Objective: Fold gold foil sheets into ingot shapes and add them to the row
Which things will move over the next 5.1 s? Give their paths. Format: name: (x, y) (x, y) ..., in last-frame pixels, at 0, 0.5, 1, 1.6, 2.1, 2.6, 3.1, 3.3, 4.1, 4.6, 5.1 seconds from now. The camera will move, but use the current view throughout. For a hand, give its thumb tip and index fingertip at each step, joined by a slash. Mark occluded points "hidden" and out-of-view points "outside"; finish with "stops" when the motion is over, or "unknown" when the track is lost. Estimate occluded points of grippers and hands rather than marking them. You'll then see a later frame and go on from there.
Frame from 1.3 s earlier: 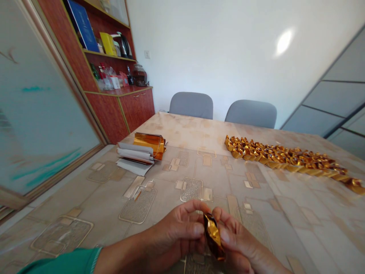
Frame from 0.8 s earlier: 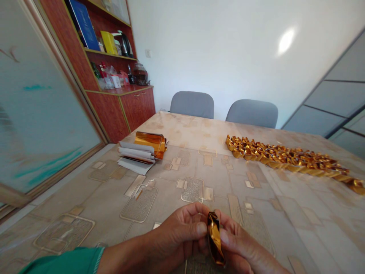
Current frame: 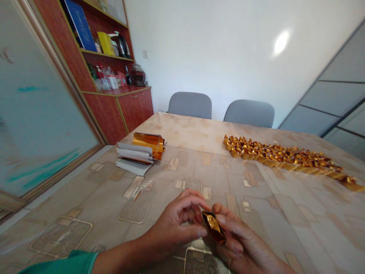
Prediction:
gold foil ingot: (213, 226) (207, 212) (208, 214) (205, 215) (204, 214) (207, 213) (208, 214) (207, 214) (209, 215) (212, 219) (210, 220)
left hand: (210, 236)/(209, 213) (207, 221)/(201, 209) (206, 224)/(205, 213) (206, 223)/(210, 214) (207, 225)/(208, 210) (210, 226)/(209, 208) (209, 228)/(207, 210) (209, 227)/(208, 210) (208, 224)/(208, 206) (209, 224)/(208, 211) (211, 231)/(211, 206)
right hand: (220, 219)/(212, 215) (211, 225)/(208, 214) (210, 225)/(208, 215) (211, 227)/(206, 222) (212, 228)/(203, 218) (212, 230)/(203, 224) (212, 233)/(205, 228) (214, 232)/(204, 218) (216, 225)/(208, 219) (213, 223)/(209, 218) (218, 224)/(212, 226)

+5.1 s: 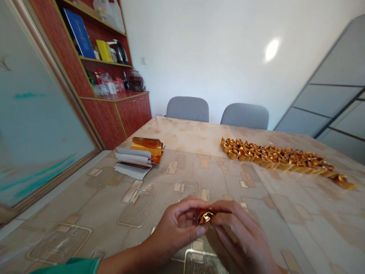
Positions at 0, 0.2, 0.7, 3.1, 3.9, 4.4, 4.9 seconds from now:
gold foil ingot: (206, 217) (205, 215) (216, 197) (336, 178) (344, 182) stops
left hand: (209, 232)/(209, 207) (206, 233)/(205, 202) (204, 218)/(203, 201) (199, 218)/(203, 219) (169, 172)/(179, 163) (139, 159)/(143, 159) (137, 152)/(135, 153)
right hand: (216, 225)/(210, 227) (215, 227)/(210, 231) (223, 202)/(222, 205) (327, 177)/(332, 178) (250, 193)/(243, 194) (218, 219)/(211, 226) (216, 217)/(212, 226)

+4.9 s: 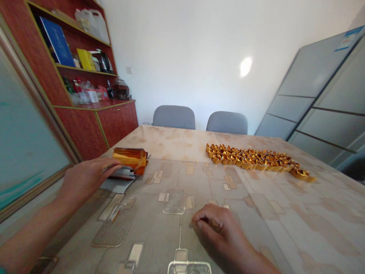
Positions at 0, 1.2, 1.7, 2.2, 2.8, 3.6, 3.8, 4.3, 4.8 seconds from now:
gold foil sheet with white back: (121, 169) (138, 152) (205, 233) (205, 212) (182, 241) (192, 255) (194, 254) (191, 236) (191, 231)
left hand: (118, 164)/(116, 164) (126, 170)/(132, 165) outside/(219, 264) (184, 231)/(191, 235) (175, 221)/(184, 209) (174, 229)/(185, 226) (175, 250)/(180, 246) (181, 258)/(175, 253) (178, 238)/(181, 221)
right hand: (200, 222)/(195, 233) (203, 211)/(199, 213) (211, 211)/(205, 195) unknown

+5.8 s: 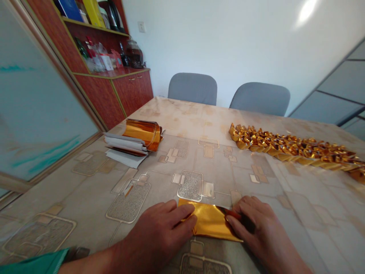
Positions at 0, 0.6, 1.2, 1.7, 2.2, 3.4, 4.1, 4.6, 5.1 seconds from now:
left hand: (191, 225)/(197, 222) (188, 230)/(206, 224) (185, 232)/(209, 225) (187, 233)/(208, 224) (190, 228)/(194, 220) (190, 232)/(186, 231) (187, 229)/(184, 234) (195, 215)/(194, 214) (194, 214)/(193, 209)
right hand: (230, 216)/(233, 225) (231, 213)/(234, 223) (233, 211)/(228, 202) (218, 261)/(212, 238) (238, 261)/(228, 251) (233, 246)/(230, 255) (202, 234)/(204, 249) (201, 224)/(204, 240) (204, 221)/(206, 235)

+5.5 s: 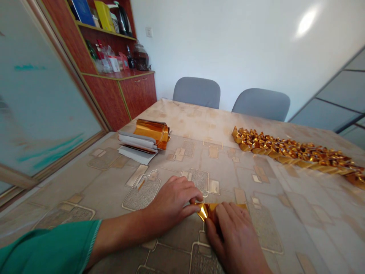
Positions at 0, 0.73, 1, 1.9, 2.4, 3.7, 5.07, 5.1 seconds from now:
gold foil sheet with white back: (209, 210) (210, 212) (208, 211) (213, 210) (218, 223) (208, 214) (205, 201) (204, 201)
left hand: (201, 209)/(200, 204) (204, 214)/(202, 215) (203, 228)/(207, 220) (198, 227)/(213, 224) (206, 209)/(207, 205) (202, 195)/(208, 196) (193, 224)/(198, 216) (192, 223)/(198, 216)
right hand: (212, 215)/(213, 226) (210, 214)/(208, 217) (209, 218)/(207, 214) (224, 207)/(216, 202) (231, 205)/(218, 208) (218, 215)/(205, 209) (212, 209)/(211, 210) (212, 209)/(209, 210)

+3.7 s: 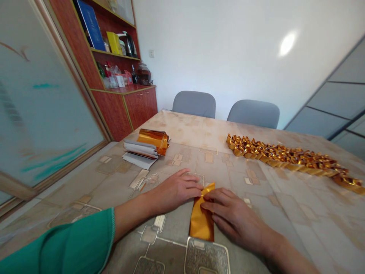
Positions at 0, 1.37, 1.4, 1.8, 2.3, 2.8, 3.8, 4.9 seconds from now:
gold foil sheet with white back: (202, 213) (200, 201) (199, 201) (196, 198) (195, 199) (196, 197) stops
left hand: (197, 196)/(203, 197) (189, 222)/(194, 215) (188, 221)/(194, 215) (182, 213)/(195, 208) (176, 209)/(188, 206) (185, 226)/(194, 214) (182, 223)/(193, 214) (198, 200)/(200, 192)
right hand: (212, 213)/(199, 208) (207, 209)/(205, 210) (206, 210)/(204, 211) (199, 207)/(200, 212) (200, 202)/(202, 209) (199, 201)/(202, 207) (203, 204)/(202, 202) (206, 197)/(205, 201)

